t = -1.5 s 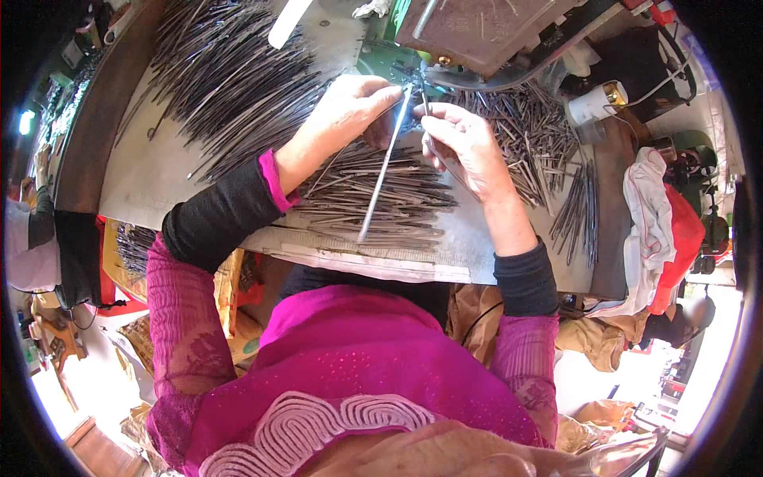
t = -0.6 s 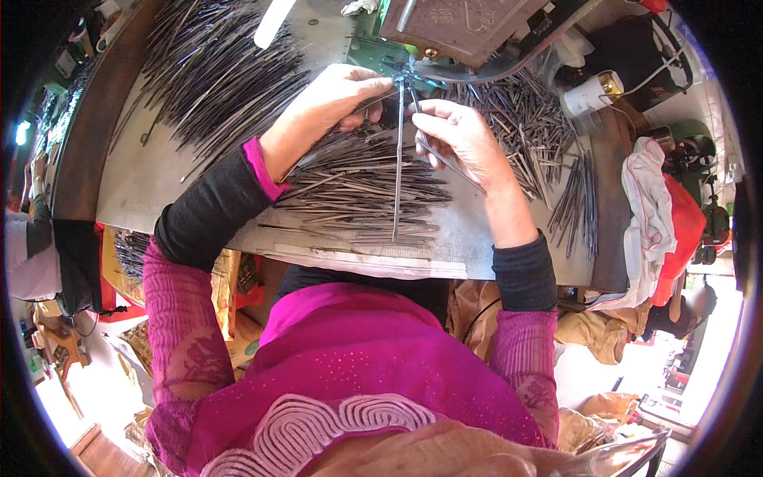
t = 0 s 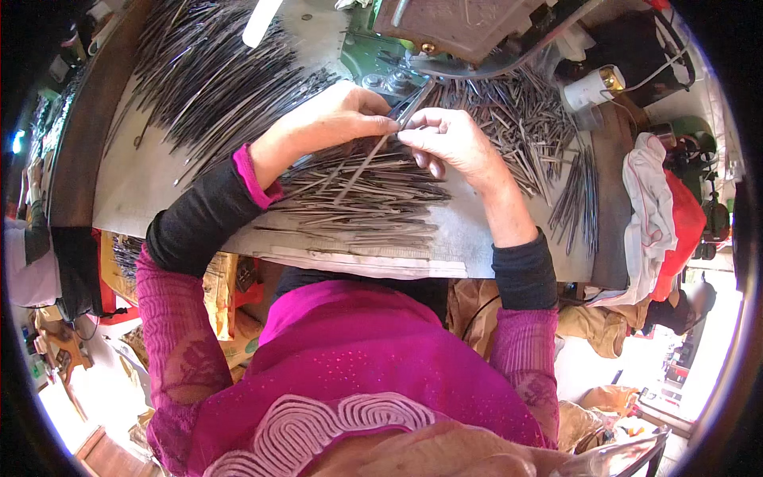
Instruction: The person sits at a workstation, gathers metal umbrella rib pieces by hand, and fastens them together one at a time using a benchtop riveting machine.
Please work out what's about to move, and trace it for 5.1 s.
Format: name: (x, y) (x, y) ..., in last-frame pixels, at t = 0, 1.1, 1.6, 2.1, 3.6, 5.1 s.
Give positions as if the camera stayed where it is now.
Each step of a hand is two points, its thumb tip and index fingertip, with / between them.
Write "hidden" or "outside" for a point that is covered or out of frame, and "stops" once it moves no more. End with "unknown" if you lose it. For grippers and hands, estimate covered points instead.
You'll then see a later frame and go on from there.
long metal umbrella rib: (376, 149) (406, 72) (411, 75) (416, 112) (409, 155) (408, 154)
thin metal wire rib: hidden hidden hidden hidden (356, 117) (352, 165)
left hand: (400, 126)/(389, 128) (382, 71)/(369, 88) (388, 71)/(379, 89) (359, 114)/(346, 96) (399, 77)/(399, 67) (398, 77)/(392, 100)
right hand: (404, 138)/(404, 140) (461, 80)/(447, 76) (472, 78)/(456, 73) (420, 130)/(417, 112) (408, 122)/(399, 112) (404, 99)/(397, 100)

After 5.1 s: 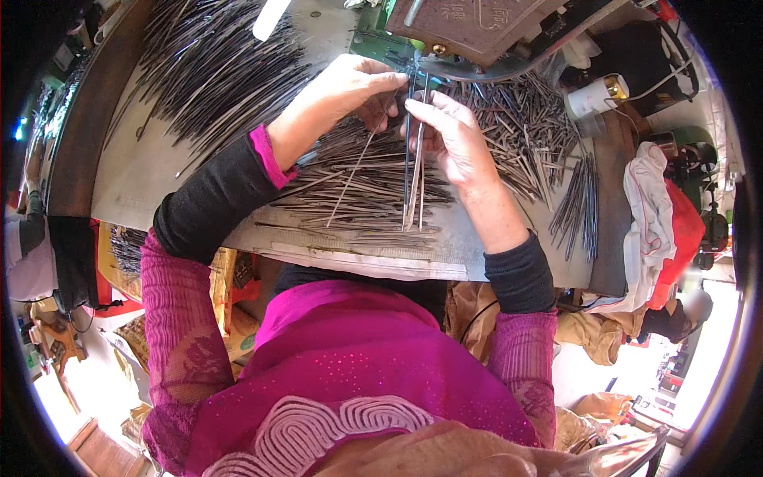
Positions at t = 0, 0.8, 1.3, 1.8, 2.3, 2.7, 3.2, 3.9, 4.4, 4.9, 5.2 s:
long metal umbrella rib: (414, 155) (563, 191) hidden hidden hidden hidden hidden hidden hidden hidden hidden
short metal rib link: hidden hidden hidden (490, 124) (414, 111) (418, 109) (423, 95) (425, 94) (457, 89) (458, 93) (433, 98)
medium metal rib strut: hidden hidden hidden (414, 122) (366, 118) (368, 118) (365, 104) (367, 104) (408, 93) (427, 139) (437, 152)
left hand: (407, 78)/(400, 101) (406, 127)/(399, 120) (414, 148)/(407, 137) (420, 123)/(416, 107) (394, 95)/(396, 101) (400, 94)/(399, 100) (404, 76)/(394, 94) (407, 75)/(400, 94) (421, 80)/(414, 100) (290, 74)/(282, 66) (301, 73)/(291, 62)
right hand: (412, 100)/(405, 101) (557, 173)/(553, 167) (490, 143)/(492, 135) (485, 122)/(484, 115) (424, 129)/(418, 113) (430, 124)/(421, 111) (433, 107)/(424, 95) (436, 106)/(426, 97) (474, 93)/(463, 85) (462, 92)/(446, 91) (436, 106)/(421, 102)

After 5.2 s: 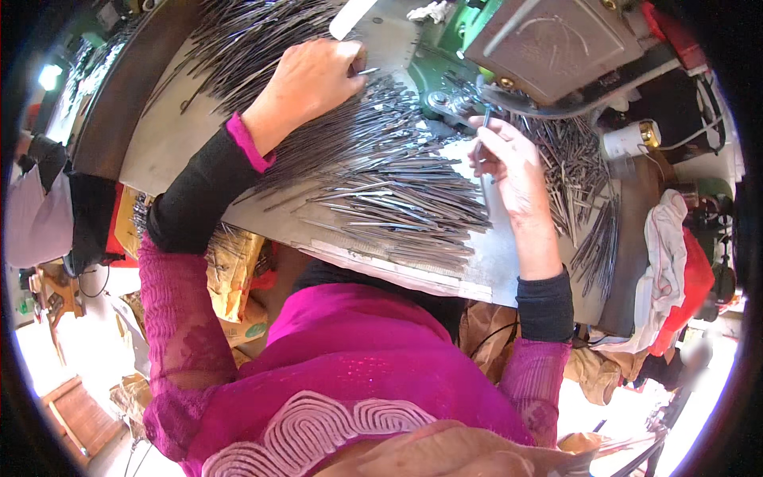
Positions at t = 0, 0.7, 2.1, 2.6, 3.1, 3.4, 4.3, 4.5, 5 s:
medium metal rib strut: (482, 176) (496, 180) (494, 181) (494, 192) (487, 192) hidden hidden hidden hidden
long metal umbrella rib: (322, 95) (374, 116) (396, 156) (456, 174) (453, 171) (427, 168) (463, 97) (465, 96) (477, 101)
left hand: (361, 77)/(352, 64) (429, 104)/(421, 87) (440, 94)/(443, 104) (459, 102)/(457, 111) (467, 104)/(450, 124) (460, 138)/(443, 146) (451, 90)/(437, 105) (451, 88)/(439, 104) (459, 94)/(445, 104)
right hand: (487, 132)/(473, 125) (479, 130)/(465, 124) (480, 131)/(465, 117) (477, 145)/(467, 129) (468, 149)/(453, 141) (455, 166)/(448, 174) (521, 115)/(505, 105) (519, 115)/(505, 107) (533, 115)/(523, 105)

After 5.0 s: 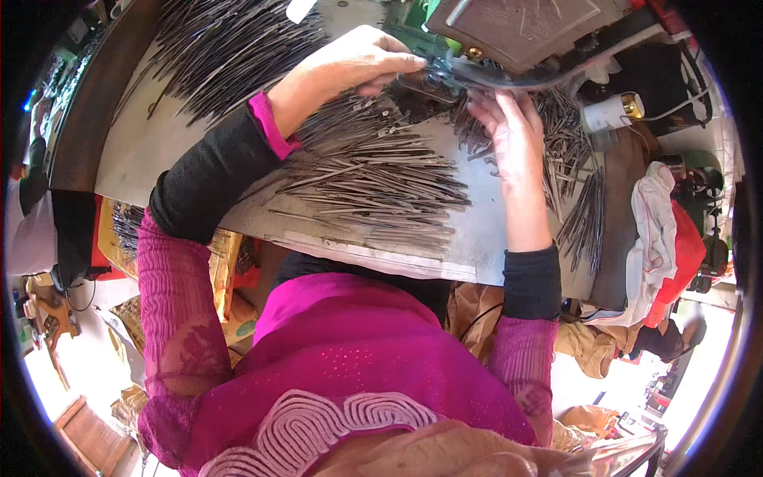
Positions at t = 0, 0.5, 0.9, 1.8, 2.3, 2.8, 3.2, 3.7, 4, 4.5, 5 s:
long metal umbrella rib: (447, 75) (446, 115) (434, 163) (435, 160) (437, 157) (445, 150) (441, 148) (432, 149) (475, 151) (580, 208) hidden
thin metal wire rib: hidden hidden hidden (375, 115) (379, 116) (377, 164) (381, 163) (403, 159) hidden hidden hidden
left hand: (426, 68)/(413, 80) (383, 93)/(371, 74) (381, 83)/(372, 72) (427, 76)/(429, 76) (433, 71)/(430, 76) (437, 74)/(430, 89) (439, 75)/(428, 91) (441, 77)/(424, 92) (431, 107)/(422, 104) (430, 144)/(421, 131) (428, 116)/(422, 105)
right hand: (508, 86)/(497, 78) (446, 130)/(445, 113) (431, 153)/(419, 134) (433, 141)/(422, 121) (440, 129)/(428, 116) (445, 107)/(438, 105) (444, 98)/(438, 99) (442, 97)/(430, 97) (475, 99)/(462, 93) (576, 171)/(583, 159) (504, 135)/(511, 129)

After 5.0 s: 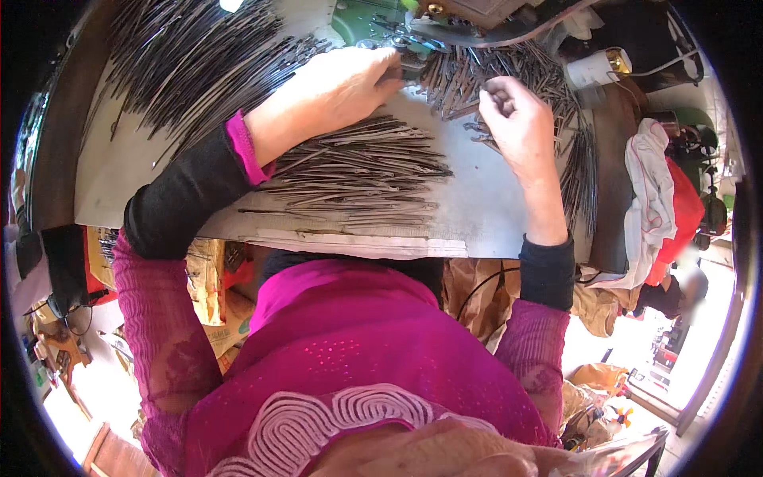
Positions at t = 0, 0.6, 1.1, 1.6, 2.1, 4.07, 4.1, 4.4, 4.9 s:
short metal rib link: (486, 93) (403, 81) (411, 75) (412, 58) (445, 64) (407, 55) stops
medium metal rib strut: (387, 74) (355, 91) (350, 84) (345, 72) (397, 99) (448, 122) (447, 122) stops
left hand: (394, 87)/(386, 76) (388, 72)/(395, 59) (382, 61)/(388, 50) (382, 48)/(381, 56) (414, 77)/(414, 88) (362, 53)/(356, 36) stops
right hand: (481, 99)/(488, 92) (412, 100)/(405, 86) (418, 90)/(409, 78) (421, 74)/(413, 64) (462, 58)/(450, 53) (414, 62)/(398, 64) stops

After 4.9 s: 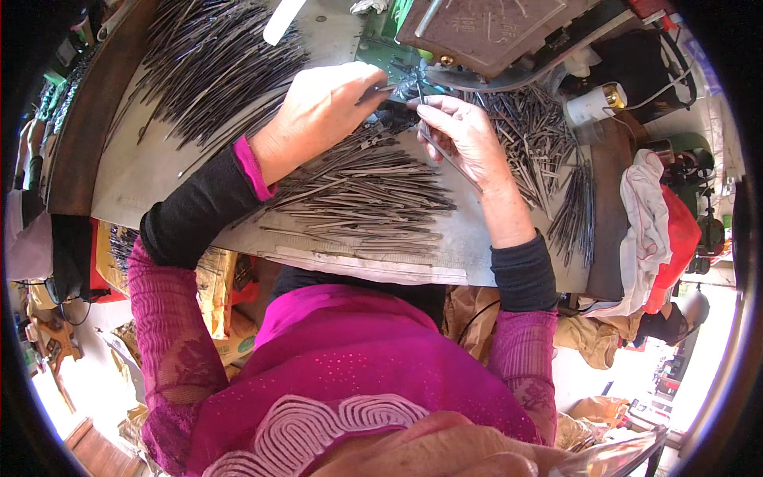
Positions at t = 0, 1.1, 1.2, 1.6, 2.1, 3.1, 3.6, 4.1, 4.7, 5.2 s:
long metal umbrella rib: (320, 124) (392, 161) (393, 162) (416, 163) (375, 152) (419, 90) (412, 80) (417, 84) (424, 124) (427, 158)
left hand: (382, 97)/(381, 79) (406, 88)/(405, 100) (407, 89)/(404, 100) (408, 89)/(401, 109) (414, 123)/(398, 121) (401, 87)/(388, 100) (392, 76)/(377, 93) (393, 77)/(384, 93) (407, 112)/(392, 118) (361, 83)/(354, 69)
right hand: (426, 106)/(411, 106) (430, 123)/(421, 111) (430, 126)/(420, 114) (426, 123)/(414, 119) (406, 154)/(403, 161) (475, 96)/(459, 93) (475, 91)/(458, 84) (474, 94)/(457, 89) (422, 141)/(428, 120) (418, 147)/(407, 138)

